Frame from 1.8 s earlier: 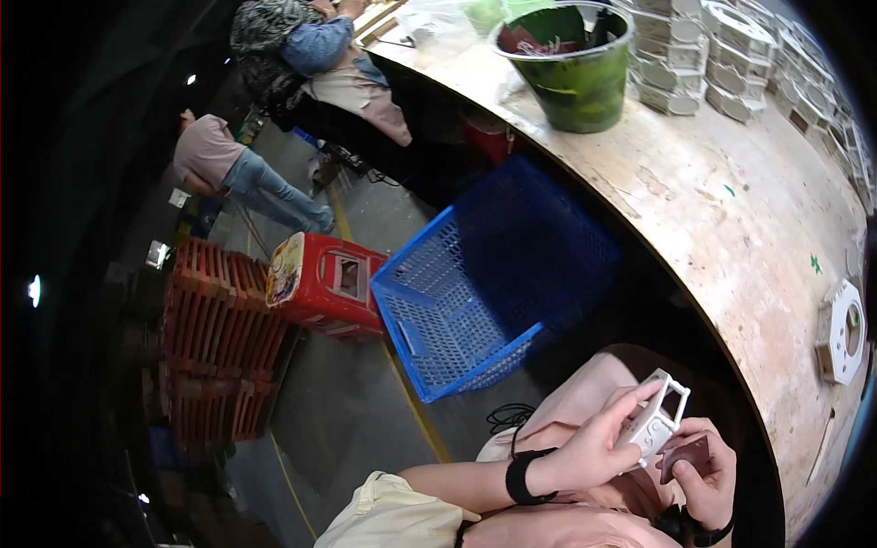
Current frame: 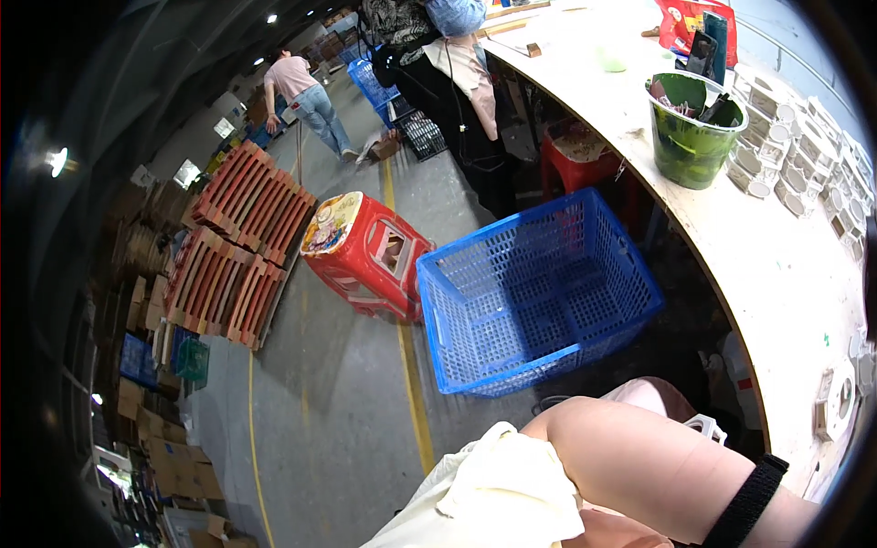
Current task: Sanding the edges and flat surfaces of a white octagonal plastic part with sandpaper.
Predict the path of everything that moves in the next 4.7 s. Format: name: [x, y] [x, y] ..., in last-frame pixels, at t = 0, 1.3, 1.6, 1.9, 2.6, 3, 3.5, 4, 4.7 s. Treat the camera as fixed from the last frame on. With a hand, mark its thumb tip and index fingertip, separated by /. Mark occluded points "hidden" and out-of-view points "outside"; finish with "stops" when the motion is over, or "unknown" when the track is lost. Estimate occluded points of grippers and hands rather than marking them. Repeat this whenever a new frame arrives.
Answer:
white octagonal plastic part: hidden hidden [653, 485] [645, 502] [646, 491] [652, 491] [650, 491] [649, 484] [653, 468]
brown sandpaper piece: hidden hidden [652, 512] [652, 522] [652, 511] [667, 514] [661, 513] [660, 510] [683, 506]

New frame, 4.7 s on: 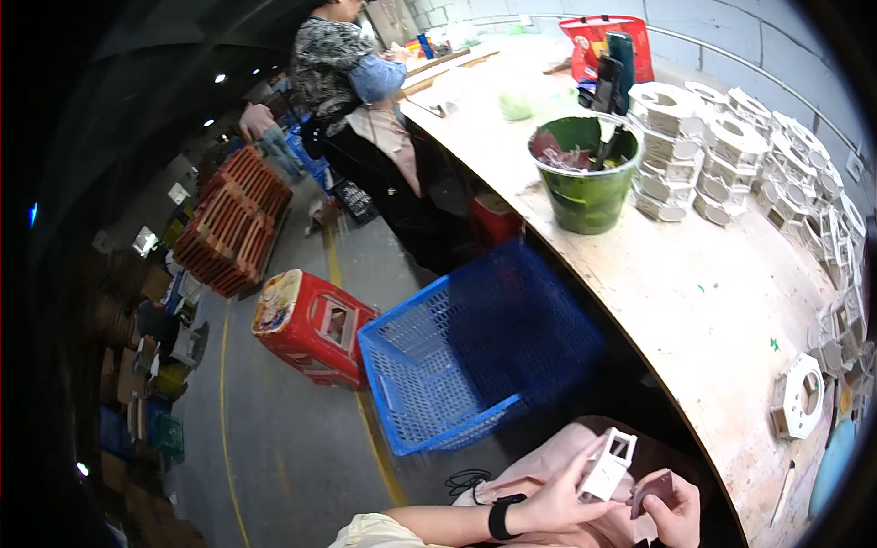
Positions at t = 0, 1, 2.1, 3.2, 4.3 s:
brown sandpaper piece: [652, 493] [651, 467] [648, 473] [655, 477] [646, 490]
right hand: [641, 495]/[638, 484] [648, 470]/[649, 455] [641, 476]/[652, 460] [639, 485]/[653, 467] [639, 489]/[642, 481]

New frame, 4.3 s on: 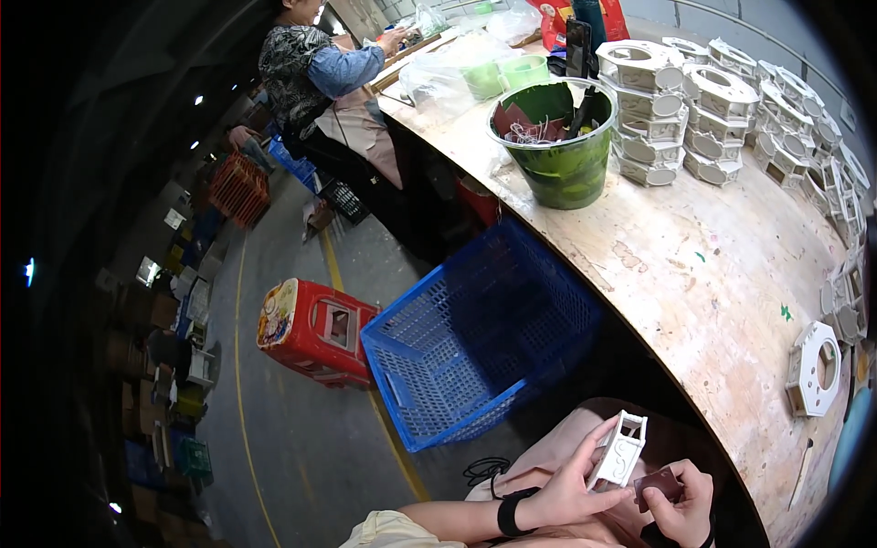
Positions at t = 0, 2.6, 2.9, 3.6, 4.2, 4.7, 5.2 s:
white octagonal plastic part: [618, 452] [617, 503] [631, 509] [617, 473] [617, 453] [597, 454] [598, 462]
brown sandpaper piece: [658, 488] outside outside [608, 521] [631, 505] [650, 491] [656, 486]
right hand: [651, 486]/[654, 478] outside outside [601, 521]/[604, 518] [609, 508]/[611, 499] [643, 495]/[644, 483] [647, 489]/[653, 481]

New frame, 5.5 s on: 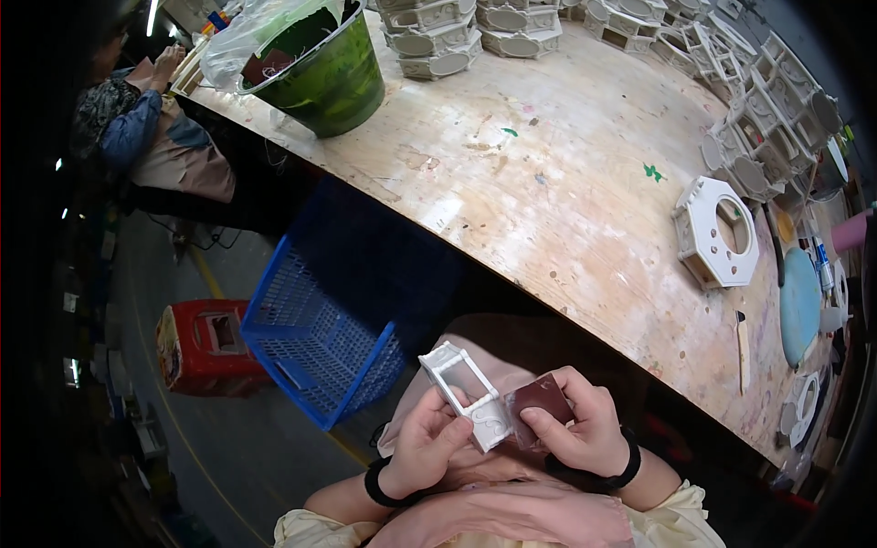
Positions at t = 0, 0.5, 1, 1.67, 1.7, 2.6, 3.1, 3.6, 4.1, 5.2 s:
white octagonal plastic part: [466, 396] [468, 397] [463, 402] [431, 437] [432, 440] [429, 412] [429, 364] [433, 359] [424, 383] [461, 365]
brown sandpaper piece: [539, 407] [522, 407] [549, 409] [521, 481] [523, 485] [543, 438] [538, 385] [539, 375] [522, 402] [542, 387]
left hand: [463, 421]/[468, 400] [483, 432]/[479, 412] [482, 424]/[486, 390] [437, 447]/[439, 426] [437, 448]/[439, 427] [432, 423]/[438, 388] [431, 376]/[433, 353] [448, 381]/[439, 353] [438, 399]/[431, 374] [474, 388]/[461, 363]
right hand: [524, 414]/[531, 399] [507, 410]/[517, 389] [540, 405]/[542, 389] [514, 481]/[512, 472] [513, 484]/[512, 475] [544, 435]/[544, 406] [520, 394]/[526, 363] [525, 380]/[521, 355] [522, 402]/[507, 385] [541, 378]/[530, 368]

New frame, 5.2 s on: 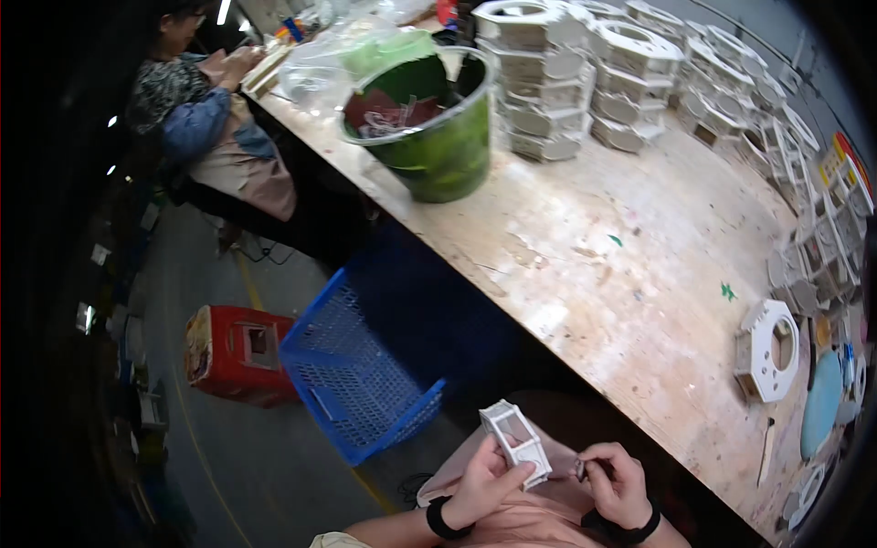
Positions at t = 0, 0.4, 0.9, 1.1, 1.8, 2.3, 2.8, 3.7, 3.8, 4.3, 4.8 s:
white octagonal plastic part: [517, 443] [515, 443] [519, 453] [517, 452] [526, 459] [521, 464] [528, 465] [534, 478] [528, 472] [534, 480] [526, 482]
brown sandpaper piece: [589, 470] [583, 455] [594, 464] [599, 456] [577, 475] [565, 482] [589, 482] [576, 485] [573, 487] [600, 474] [595, 482]
left hand: [526, 465]/[517, 441] [524, 462]/[510, 441] [529, 473]/[515, 451] [525, 472]/[513, 450] [548, 493]/[524, 471] [542, 492]/[519, 468] [513, 482]/[527, 465] [527, 497]/[533, 479] [530, 498]/[535, 481] [514, 480]/[527, 471] [505, 471]/[523, 460]
right hand: [589, 461]/[582, 453] [578, 458]/[568, 438] [572, 477]/[576, 459] [587, 455]/[583, 445] [571, 475]/[574, 464] [580, 479]/[578, 461] [581, 486]/[584, 474] [563, 493]/[571, 465] [564, 494]/[571, 466] [586, 481]/[598, 455] [580, 490]/[590, 464]

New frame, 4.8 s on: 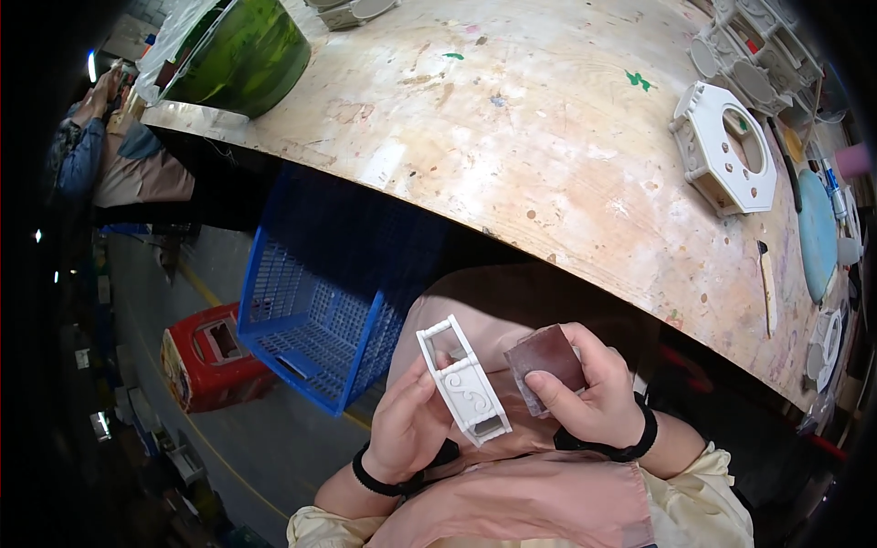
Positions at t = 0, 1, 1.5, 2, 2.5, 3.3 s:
white octagonal plastic part: [463, 379] [463, 377] [447, 370] [446, 367] [440, 363] [463, 368]
brown sandpaper piece: [545, 366] [546, 368] [520, 409] [524, 414] [524, 408] [533, 406]
left hand: [430, 372]/[453, 352] [431, 377]/[452, 356] [437, 389]/[445, 372] [443, 391]/[449, 369] [447, 392]/[449, 372] [478, 378]/[484, 347]
right hand: [529, 379]/[532, 341] [533, 376]/[536, 345] [512, 415]/[505, 396] [516, 412]/[508, 396] [517, 405]/[507, 388] [529, 408]/[524, 396]

